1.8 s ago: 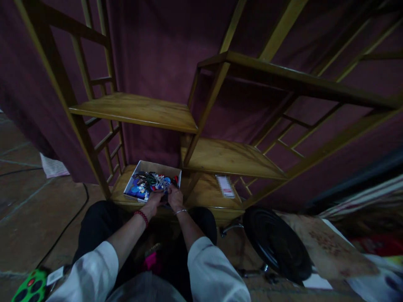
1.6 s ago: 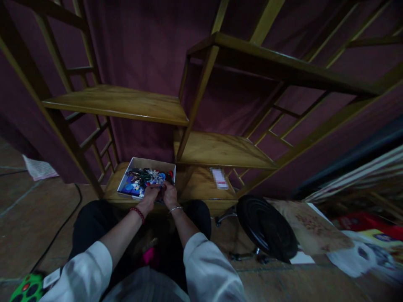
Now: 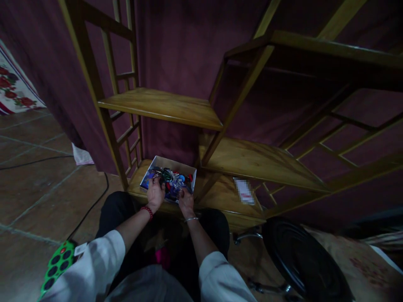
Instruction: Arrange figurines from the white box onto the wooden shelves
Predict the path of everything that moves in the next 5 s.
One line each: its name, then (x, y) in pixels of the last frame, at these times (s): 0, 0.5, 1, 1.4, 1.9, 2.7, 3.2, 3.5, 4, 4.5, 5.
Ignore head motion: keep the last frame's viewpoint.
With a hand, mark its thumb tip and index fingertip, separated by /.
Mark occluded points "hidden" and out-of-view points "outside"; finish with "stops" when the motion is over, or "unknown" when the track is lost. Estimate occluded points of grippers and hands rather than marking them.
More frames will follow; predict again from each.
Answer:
white and blue figurine: (178, 184) (175, 185) (172, 188) (167, 189) (170, 189) (167, 190) stops
left hand: (164, 185)/(162, 179) (156, 178)/(159, 180) (163, 181)/(163, 179) (159, 194)/(159, 192) (162, 197)/(160, 199) (166, 194)/(166, 194) (166, 195)/(165, 194) (164, 193)/(164, 194) (162, 194)/(161, 192) (161, 194)/(163, 188) (164, 191)/(161, 188)
right hand: (182, 191)/(179, 189) (180, 191)/(177, 188) (179, 186)/(178, 182) (177, 195)/(178, 187) (180, 201)/(177, 198) (170, 197)/(171, 191) (172, 195)/(171, 195) (172, 195)/(171, 196) (168, 194)/(169, 185) stops

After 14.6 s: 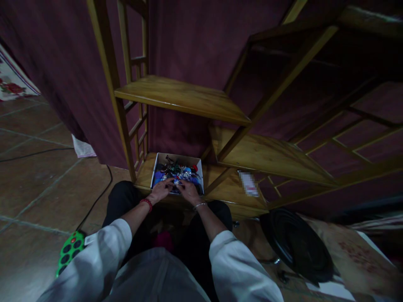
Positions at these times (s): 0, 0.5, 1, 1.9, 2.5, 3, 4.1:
left hand: (171, 186)/(175, 179) (167, 182)/(167, 174) (167, 177)/(169, 169) (174, 174)/(174, 171) stops
right hand: (178, 185)/(177, 183) (177, 185)/(177, 182) (178, 178)/(179, 174) (178, 179)/(178, 168) (180, 178)/(182, 168) stops

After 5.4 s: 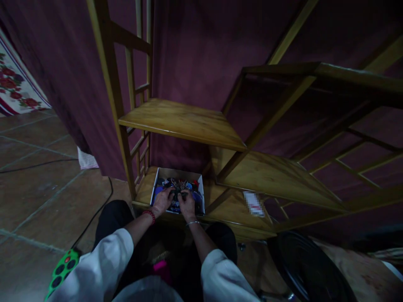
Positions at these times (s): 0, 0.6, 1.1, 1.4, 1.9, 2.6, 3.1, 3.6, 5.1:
dark green figurine: (177, 192) (176, 190) (175, 191) (175, 191) (175, 188) (172, 184) (173, 184) (173, 183) (170, 182)
left hand: (173, 194)/(176, 189) (172, 194)/(173, 189) (171, 196)/(171, 189) (170, 194)/(171, 191) (171, 187)/(170, 189) (169, 181)/(168, 187) (168, 182)/(169, 185) (171, 185)/(171, 186) (173, 191)/(173, 187)
right hand: (180, 194)/(180, 192) (180, 193)/(180, 198) (182, 193)/(179, 196) (180, 192)/(179, 195) (179, 191)/(181, 188) (179, 185)/(179, 181) (178, 186)/(178, 180) (179, 185)/(179, 181) (178, 191)/(179, 183)

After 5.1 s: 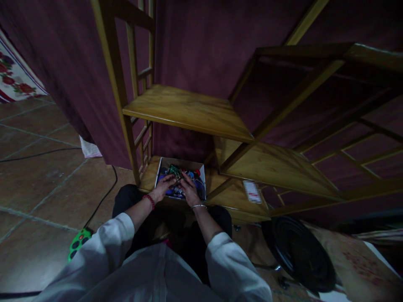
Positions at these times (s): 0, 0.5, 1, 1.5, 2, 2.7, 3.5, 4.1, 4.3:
right hand: (182, 180)/(182, 173) (181, 181)/(182, 174) (185, 181)/(185, 176) (182, 182)/(184, 176) (181, 186)/(183, 180) stops

